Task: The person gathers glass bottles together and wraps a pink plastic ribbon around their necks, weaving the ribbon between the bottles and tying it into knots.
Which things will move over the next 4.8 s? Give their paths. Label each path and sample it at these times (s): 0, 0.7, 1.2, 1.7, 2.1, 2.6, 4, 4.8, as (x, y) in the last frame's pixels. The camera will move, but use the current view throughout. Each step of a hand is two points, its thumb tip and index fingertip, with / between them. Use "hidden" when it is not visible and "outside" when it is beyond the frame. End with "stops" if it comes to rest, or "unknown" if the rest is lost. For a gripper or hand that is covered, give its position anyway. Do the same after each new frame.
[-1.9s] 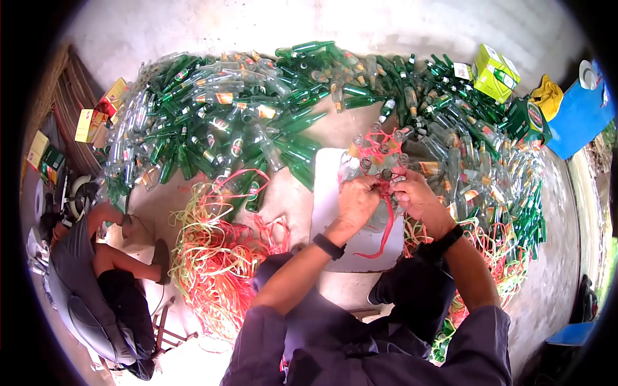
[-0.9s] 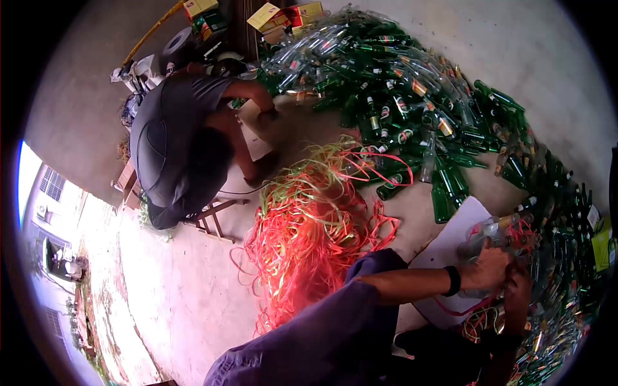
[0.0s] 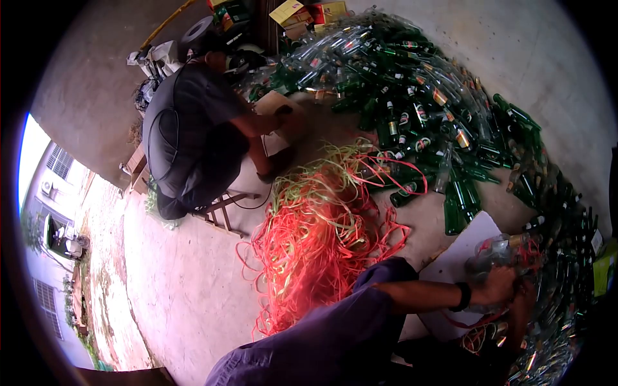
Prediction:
bundle of clear glass bottles: (504, 261) (503, 261) (502, 260) (504, 259) (503, 260) (503, 259) (519, 271) (519, 272)
right hand: (517, 283)/(520, 277) (518, 281)/(518, 287) (517, 286)/(517, 282) (515, 290)/(514, 286) (515, 288)/(516, 282) (516, 291)/(518, 286) (494, 310)/(495, 313) (492, 310)/(494, 311)

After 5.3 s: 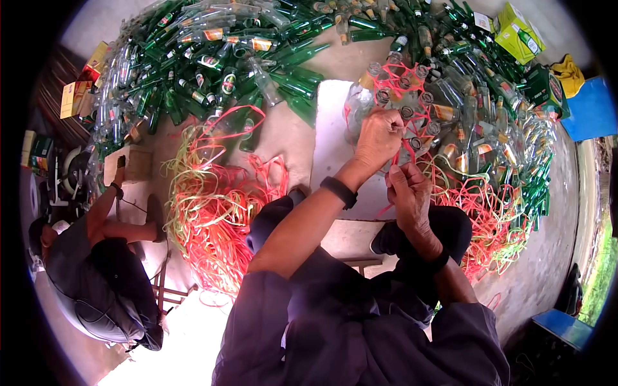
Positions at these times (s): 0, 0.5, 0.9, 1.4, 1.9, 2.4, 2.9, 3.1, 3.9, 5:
pink plastic ribbon: (402, 151) (401, 155) (403, 152) (402, 150) (405, 150) (404, 144) (403, 138) stops
left hand: (403, 128)/(400, 125) (402, 127)/(400, 126) (402, 127)/(399, 126) (405, 127)/(401, 126) (406, 124)/(401, 123) (404, 122)/(400, 123) (400, 119)/(400, 118) (399, 119)/(400, 116) (395, 121)/(398, 115) (393, 127)/(402, 103)
right hand: (394, 164)/(394, 181) (380, 175)/(382, 187) (378, 177)/(383, 185) (431, 173)/(435, 165) (413, 170)/(404, 177) (431, 133)/(434, 131) (411, 127)/(410, 125) (408, 128)/(406, 126) (411, 128)/(408, 126) (413, 134)/(414, 114)

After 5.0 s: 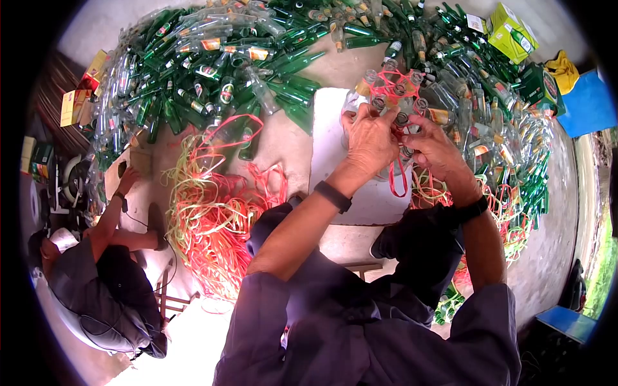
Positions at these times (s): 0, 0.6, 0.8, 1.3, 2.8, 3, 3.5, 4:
bundle of clear glass bottles: (388, 113) (389, 112) (389, 113) (394, 113) (405, 114) stops
left hand: (387, 133)/(395, 108) (386, 129)/(389, 109) (384, 129)/(384, 109) (392, 127)/(386, 115) (394, 135)/(408, 120) (393, 136)/(407, 121) (392, 135)/(397, 129) (385, 119)/(384, 117)
right hand: (407, 139)/(407, 119) (405, 137)/(406, 122) (407, 138)/(406, 124) (407, 137)/(407, 124) (428, 134)/(430, 125) (427, 134)/(428, 125) (422, 137)/(422, 130) (433, 134)/(434, 128)

